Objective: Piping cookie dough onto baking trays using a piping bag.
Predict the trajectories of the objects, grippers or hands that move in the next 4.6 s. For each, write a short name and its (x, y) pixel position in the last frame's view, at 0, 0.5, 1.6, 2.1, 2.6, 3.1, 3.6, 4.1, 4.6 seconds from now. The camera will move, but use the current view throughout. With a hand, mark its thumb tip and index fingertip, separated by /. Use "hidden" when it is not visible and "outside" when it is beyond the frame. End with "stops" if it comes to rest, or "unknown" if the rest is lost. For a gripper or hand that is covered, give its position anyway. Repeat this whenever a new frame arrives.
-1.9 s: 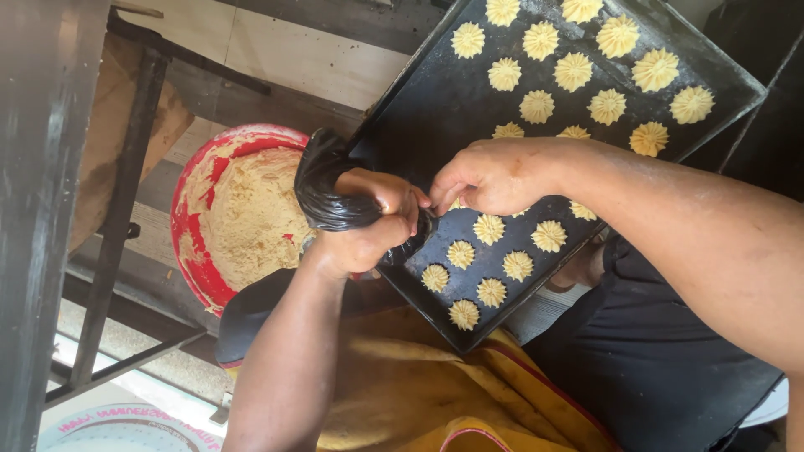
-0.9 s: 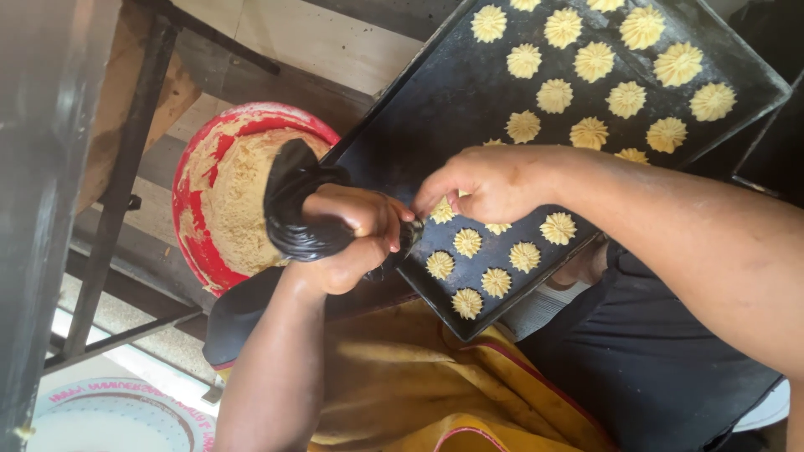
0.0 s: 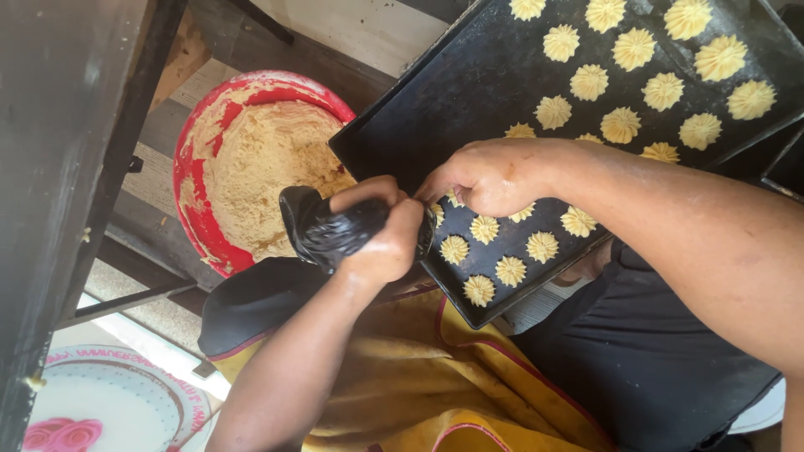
black piping bag: (358, 226) (303, 202) (379, 175) (411, 146) (433, 123) (421, 127) (427, 138) (430, 153) (409, 121)
black baking tray with piped cookies: (572, 107) (545, 145) (523, 223) (555, 203) stops
left hand: (409, 203)/(400, 226) (273, 165)/(266, 187) (352, 100)/(382, 159) (377, 118)/(411, 70) (415, 56)/(479, 77) (489, 106)/(492, 138) (488, 130)/(483, 151) (484, 127)/(473, 152) (460, 118)/(444, 139)
right hand: (467, 198)/(413, 205) (584, 42)/(606, 13) (635, 93)/(599, 35) (483, 186)/(446, 133) (487, 169)/(484, 149) (498, 162)/(492, 157) (500, 162)/(483, 150) (501, 162)/(484, 150) (513, 141)/(473, 138)

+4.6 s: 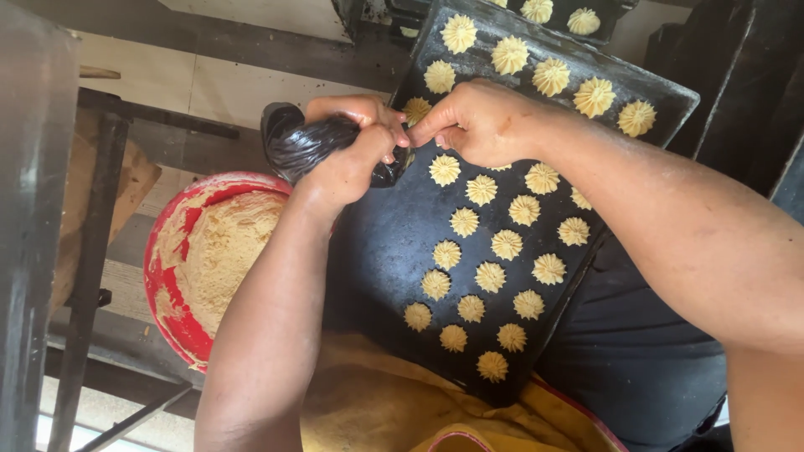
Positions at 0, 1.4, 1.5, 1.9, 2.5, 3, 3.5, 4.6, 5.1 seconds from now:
black piping bag: (333, 142) (306, 175) (308, 179) (302, 190) (342, 194) (349, 217) (326, 236) (292, 230) (280, 210)
left hand: (383, 129)/(371, 152) (351, 167)/(332, 188) (356, 164)/(347, 186) (344, 160)/(338, 187) (383, 192)/(358, 204) (400, 188)/(392, 207) (372, 227)/(340, 241) (332, 208)/(316, 233) (320, 200)/(311, 221)
right hand: (448, 138)/(410, 142) (439, 175)/(382, 177) (440, 174)/(382, 176) (442, 172)/(387, 167) (441, 186)/(412, 191) (461, 173)/(408, 189) (440, 199)/(402, 215) (424, 192)/(379, 207) (422, 206)/(359, 203)

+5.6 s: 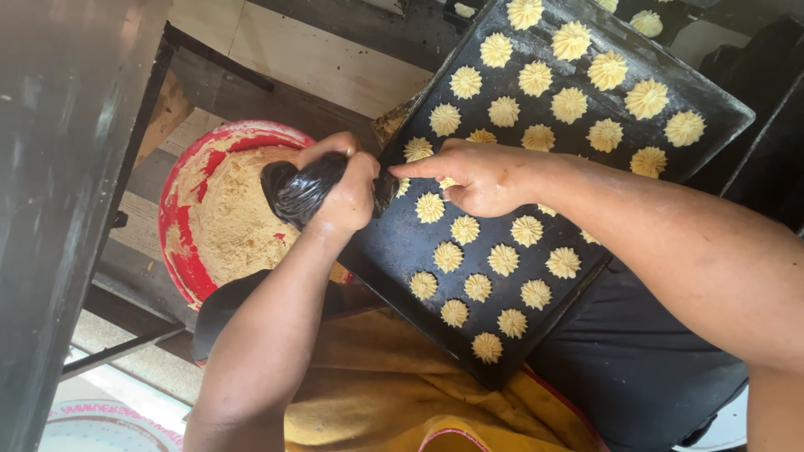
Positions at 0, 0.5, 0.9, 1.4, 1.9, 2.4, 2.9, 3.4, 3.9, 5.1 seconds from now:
black piping bag: (324, 183) (306, 214) (293, 232) (310, 247) (327, 243) (309, 260) (286, 222) (287, 234) (269, 246) (261, 257)
left hand: (367, 159)/(357, 176) (355, 207)/(310, 124) (233, 203)/(306, 218) (358, 237)/(357, 262) (376, 241)/(372, 257) (363, 243)/(352, 264) (330, 219)/(309, 233) (335, 209)/(320, 230) (310, 239)/(291, 255) (298, 243)/(284, 265)
right hand: (450, 193)/(391, 173) (392, 229)/(369, 187) (384, 236)/(346, 206) (448, 223)/(396, 232) (454, 224)/(402, 231) (447, 214)/(393, 228) (433, 224)/(366, 221) (427, 222)/(359, 214) (428, 235)/(347, 227) (443, 209)/(364, 199)

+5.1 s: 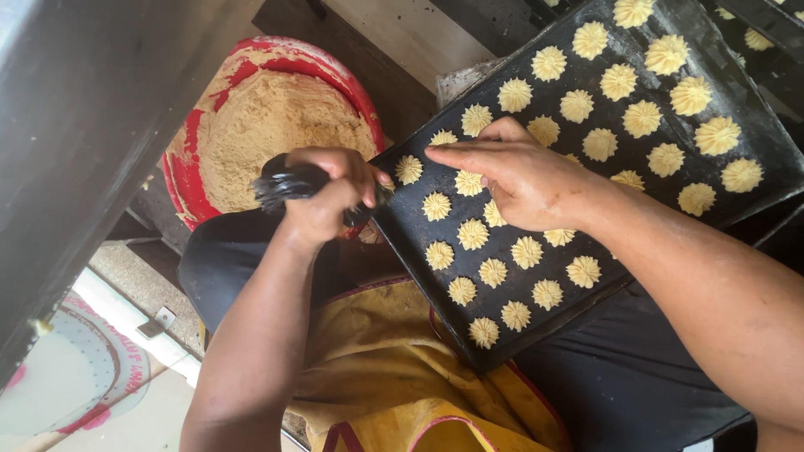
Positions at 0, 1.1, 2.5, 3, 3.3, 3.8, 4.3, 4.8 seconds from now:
black piping bag: (314, 183) (328, 189) (241, 140) (515, 63) (471, 72) (314, 102) (238, 76) (291, 32)
black baking tray with piped cookies: (578, 168) (578, 168) (504, 173) (562, 150) (488, 29) (472, 102) (539, 138) (799, 28)
left hand: (353, 180)/(334, 198) (379, 201)/(364, 214) (324, 90)/(330, 58) (620, 81)/(637, 84) unknown
right hand: (495, 186)/(424, 156) (523, 172)/(466, 131) (517, 195)/(537, 147) (582, 160)/(619, 127) (582, 137)/(654, 108) (487, 207)/(475, 191) (566, 255)/(563, 240) outside

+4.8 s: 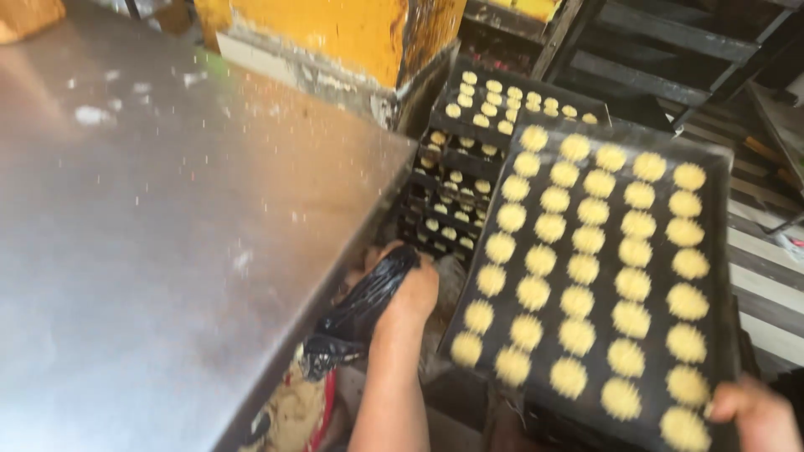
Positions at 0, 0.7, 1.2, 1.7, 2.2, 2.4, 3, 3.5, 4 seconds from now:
black piping bag: (361, 308) (409, 249) (409, 243) (415, 283) (452, 337) (442, 342) (395, 326) (378, 329) (393, 330)
black baking tray with piped cookies: (593, 270) (551, 127) (554, 118) (546, 121) stops
left hand: (419, 260)/(410, 267) (439, 226)/(431, 228) (457, 222)/(445, 227) (509, 269)/(466, 245) (560, 328)/(507, 291) (530, 331)/(497, 333) (443, 279)/(448, 304) (433, 294)/(434, 319) (447, 292)/(448, 311)
right hand: (739, 416)/(717, 393) (624, 162)/(615, 159) (640, 169)/(644, 169) (505, 317)/(502, 270) (508, 368)/(506, 346) (520, 382)/(525, 352) (501, 384)/(500, 366) (518, 387)/(516, 368) (515, 395)/(513, 373)

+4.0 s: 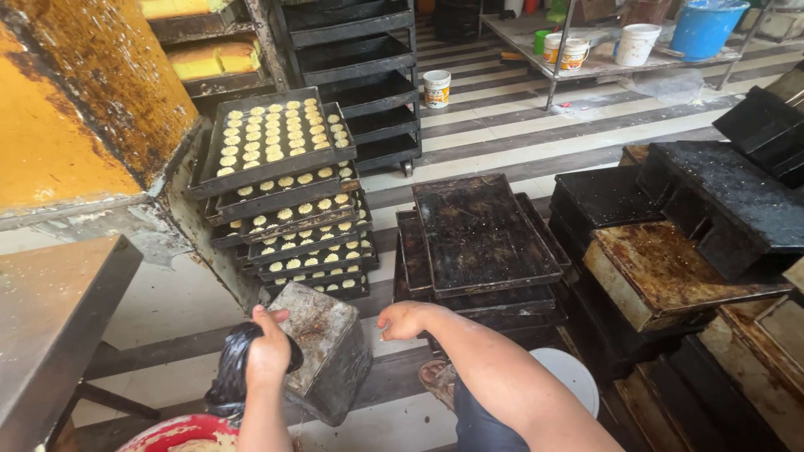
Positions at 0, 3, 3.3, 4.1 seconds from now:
black piping bag: (239, 364) hidden (281, 383) (297, 364)
empty black baking tray: (484, 234) (484, 234) (484, 234) (506, 228)
left hand: (260, 307)/(287, 318) (287, 405)/(310, 396) (296, 323)/(332, 323) (317, 313)/(346, 322)
right hand: (382, 339)/(382, 324) (392, 348)/(384, 340) (433, 282)/(431, 272) (520, 265)/(523, 269)

